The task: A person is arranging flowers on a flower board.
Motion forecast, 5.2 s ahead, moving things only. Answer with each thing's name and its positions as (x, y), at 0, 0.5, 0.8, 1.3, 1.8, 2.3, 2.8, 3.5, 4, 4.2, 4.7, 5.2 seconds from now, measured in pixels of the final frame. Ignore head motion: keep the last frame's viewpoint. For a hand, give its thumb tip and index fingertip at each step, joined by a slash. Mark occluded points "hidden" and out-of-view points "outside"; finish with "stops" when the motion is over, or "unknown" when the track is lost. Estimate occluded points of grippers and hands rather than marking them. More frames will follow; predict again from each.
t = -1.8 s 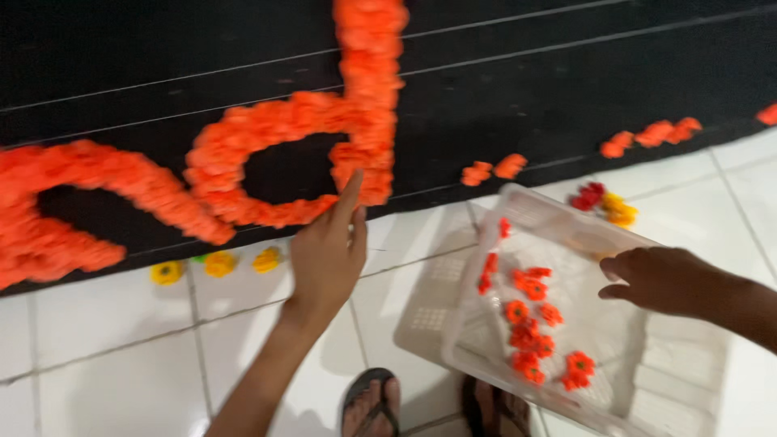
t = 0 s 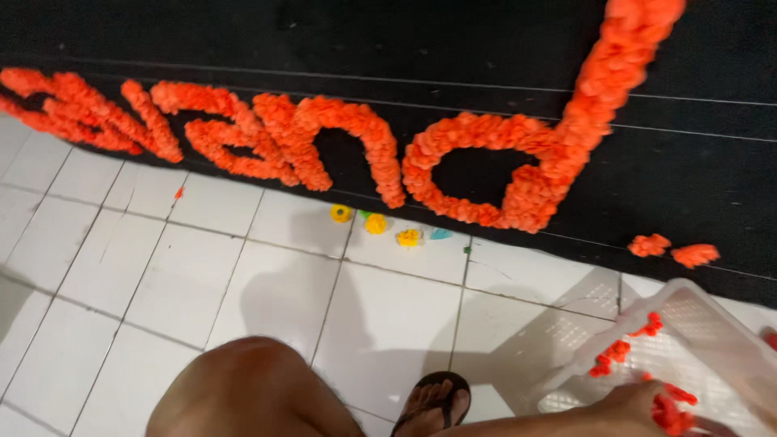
bunch of orange flowers: hidden hidden (700, 321) (471, 240) (481, 227) (471, 222) (479, 236) (479, 225) (478, 217) (483, 208) (482, 214) (479, 217)
orange fabric flower: hidden hidden hidden (585, 243) (538, 187) (550, 181) hidden hidden hidden hidden hidden hidden
orange fabric flower: hidden hidden hidden hidden hidden hidden (505, 240) (545, 175) hidden hidden hidden hidden
orange fabric flower: hidden hidden hidden hidden hidden hidden hidden hidden hidden hidden (505, 214) (530, 204)

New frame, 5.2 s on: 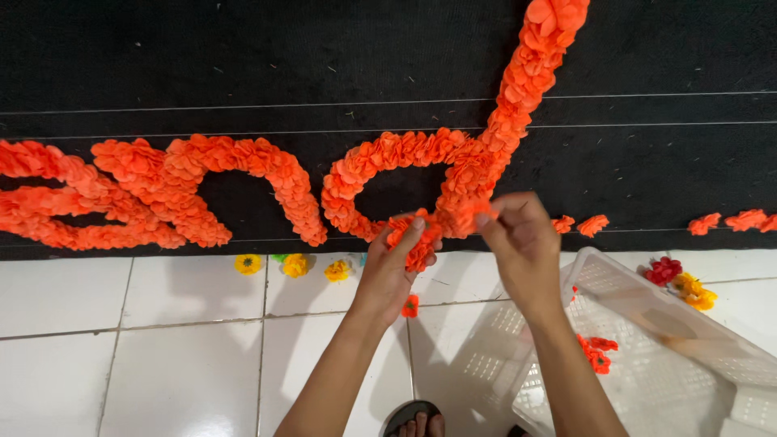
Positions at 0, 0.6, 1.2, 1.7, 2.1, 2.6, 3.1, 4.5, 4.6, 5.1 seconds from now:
bunch of orange flowers: (413, 239) (424, 238) (420, 234) (423, 235) (429, 237) (419, 241) (414, 243) (421, 262) (420, 260) hidden
orange fabric flower: (464, 216) (481, 128) (478, 134) hidden hidden hidden hidden hidden hidden hidden
orange fabric flower: hidden hidden (468, 203) (478, 144) (477, 125) (477, 125) hidden hidden hidden hidden
orange fabric flower: hidden hidden hidden hidden hidden (450, 233) (480, 120) hidden hidden hidden
orange fabric flower: hidden hidden hidden hidden hidden hidden hidden (430, 221) (431, 218) (543, 130)
left hand: (426, 224)/(425, 230) (436, 232)/(435, 224) (449, 235)/(441, 212) (431, 232)/(440, 200) (442, 237)/(448, 204) (442, 237)/(438, 221) (418, 238)/(413, 234) (424, 231)/(461, 215) (426, 228)/(465, 217) (483, 167)/(488, 108)
right hand: (478, 223)/(483, 216) (478, 139)/(490, 145) (460, 225)/(474, 198) (486, 149)/(497, 147) (471, 174)/(479, 179) (454, 231)/(452, 221) (488, 129)/(495, 123) (508, 87)/(528, 99) (503, 104)/(518, 122) (545, 137)/(559, 134)

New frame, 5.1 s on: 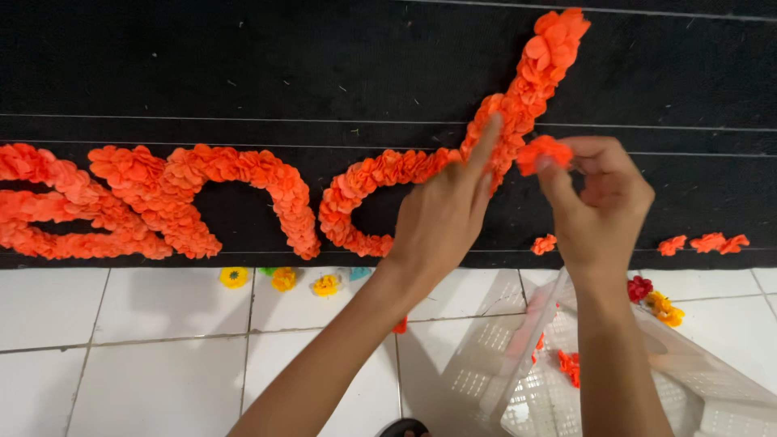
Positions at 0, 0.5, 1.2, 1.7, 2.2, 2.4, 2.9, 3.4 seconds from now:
orange fabric flower: (543, 154) (511, 130) (513, 96) (507, 90) hidden hidden hidden hidden
orange fabric flower: hidden hidden (444, 188) (456, 136) (497, 91) (490, 93) (491, 73) (491, 73)
left hand: (485, 187)/(491, 132) (485, 117)/(471, 135) (461, 202)/(451, 186) (457, 164)/(452, 137) (432, 200)/(480, 138) (447, 204)/(480, 136) (489, 322)/(488, 327) (567, 383)/(568, 335)
right hand: (543, 160)/(556, 158) (526, 148)/(530, 141) (500, 103)/(514, 111) (487, 142)/(491, 147) (513, 107)/(522, 97) (507, 101)/(520, 92) (587, 249)/(625, 257) (578, 398)/(562, 354)

